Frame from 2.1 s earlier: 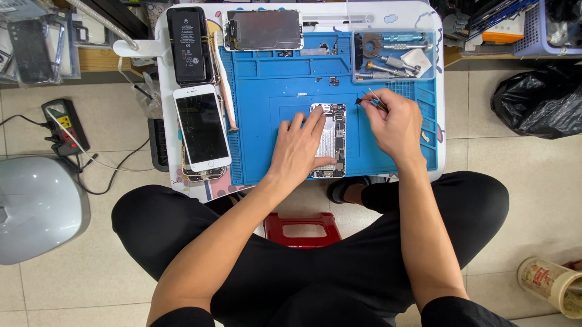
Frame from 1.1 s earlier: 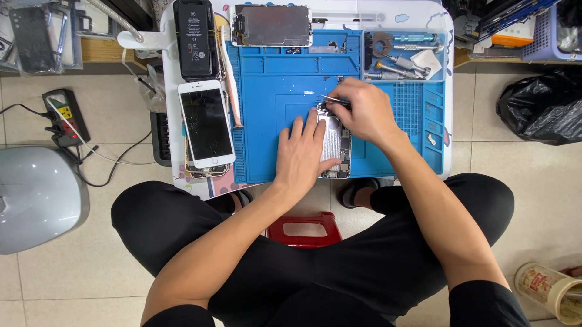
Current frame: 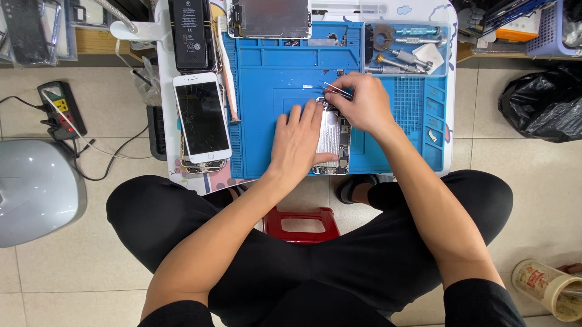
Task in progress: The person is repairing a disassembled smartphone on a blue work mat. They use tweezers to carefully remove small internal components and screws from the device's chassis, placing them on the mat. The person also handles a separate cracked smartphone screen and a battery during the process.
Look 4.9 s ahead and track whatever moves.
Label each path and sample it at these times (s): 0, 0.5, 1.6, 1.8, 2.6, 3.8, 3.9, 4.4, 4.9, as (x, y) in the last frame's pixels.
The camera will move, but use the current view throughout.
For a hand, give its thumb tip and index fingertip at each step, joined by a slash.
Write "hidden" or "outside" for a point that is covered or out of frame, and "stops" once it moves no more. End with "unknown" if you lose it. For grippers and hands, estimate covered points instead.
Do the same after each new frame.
metal tweezers: (337, 89) (336, 88) (338, 89) (339, 89) (343, 101) (342, 99) stops
left hand: (335, 163)/(319, 107) (334, 163)/(319, 105) (323, 148)/(318, 104) (324, 149)/(319, 104) (321, 126)/(317, 104) (321, 125)/(317, 105) (320, 125)/(317, 105) (321, 128)/(319, 105) (320, 131)/(320, 104)
right hand: (330, 95)/(327, 91) (329, 95)/(326, 91) (331, 97)/(328, 92) (332, 95)/(329, 91) (341, 108)/(338, 106) (340, 109)/(343, 110) (341, 108)/(342, 108) stops

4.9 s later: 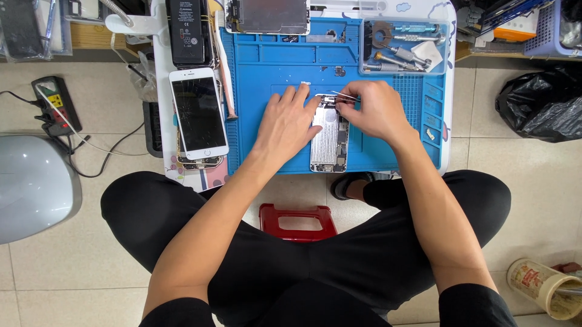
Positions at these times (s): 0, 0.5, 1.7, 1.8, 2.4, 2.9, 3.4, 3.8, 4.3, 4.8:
left hand: (318, 128)/(319, 100) (318, 128)/(317, 101) (319, 124)/(316, 100) (318, 122)/(316, 100) (324, 131)/(330, 104) (325, 130)/(327, 105) (326, 130)/(327, 108) stops
right hand: (343, 103)/(343, 104) (339, 105)/(338, 101) (341, 105)/(344, 98) (344, 103)/(346, 87) (351, 107)/(351, 106) stops

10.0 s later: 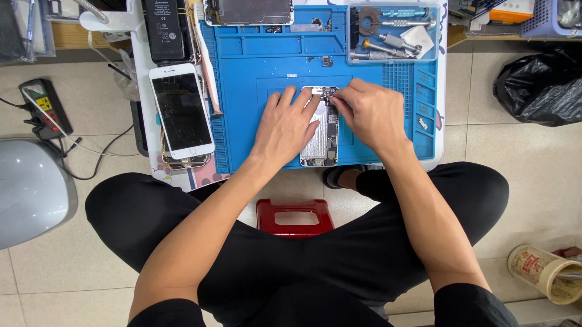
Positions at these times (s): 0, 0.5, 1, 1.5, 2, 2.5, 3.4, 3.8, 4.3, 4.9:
metal tweezers: (331, 95) (331, 95) (331, 95) (331, 95) (330, 96) (330, 95) (353, 80) (344, 84) (343, 85) (339, 90)

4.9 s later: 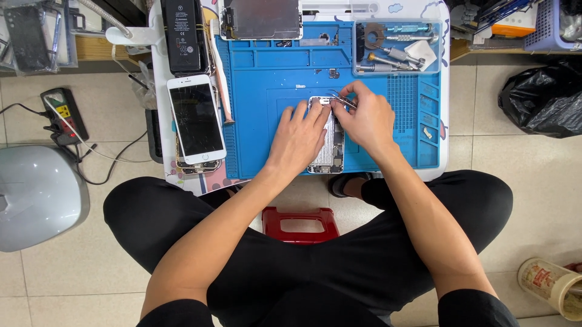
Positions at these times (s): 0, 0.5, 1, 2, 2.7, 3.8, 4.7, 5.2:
metal tweezers: (346, 101) (345, 101) (346, 98) (350, 94) (344, 98) (349, 113) stops
right hand: (335, 105)/(342, 98) (337, 105)/(340, 98) (335, 105)/(341, 98) (339, 99)/(339, 96) (337, 105)/(336, 100) (349, 115)/(349, 111) stops

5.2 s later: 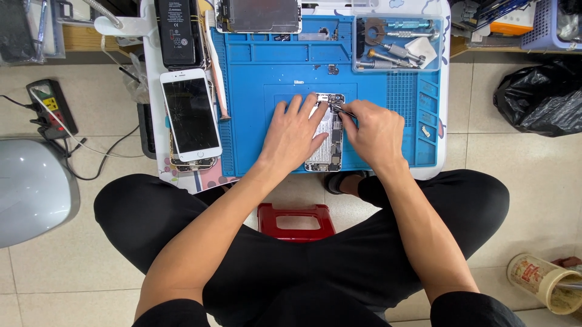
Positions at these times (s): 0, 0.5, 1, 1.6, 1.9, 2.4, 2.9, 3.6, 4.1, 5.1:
metal tweezers: (346, 112) (346, 111) (343, 110) (343, 110) (343, 110) (349, 109) (354, 90) stops
right hand: (344, 113)/(344, 110) (345, 112)/(345, 110) (345, 112)/(345, 110) (345, 113)/(344, 111) (345, 113)/(345, 112) (346, 110)/(347, 107) (341, 96)/(340, 93) (336, 100)/(338, 94) stops

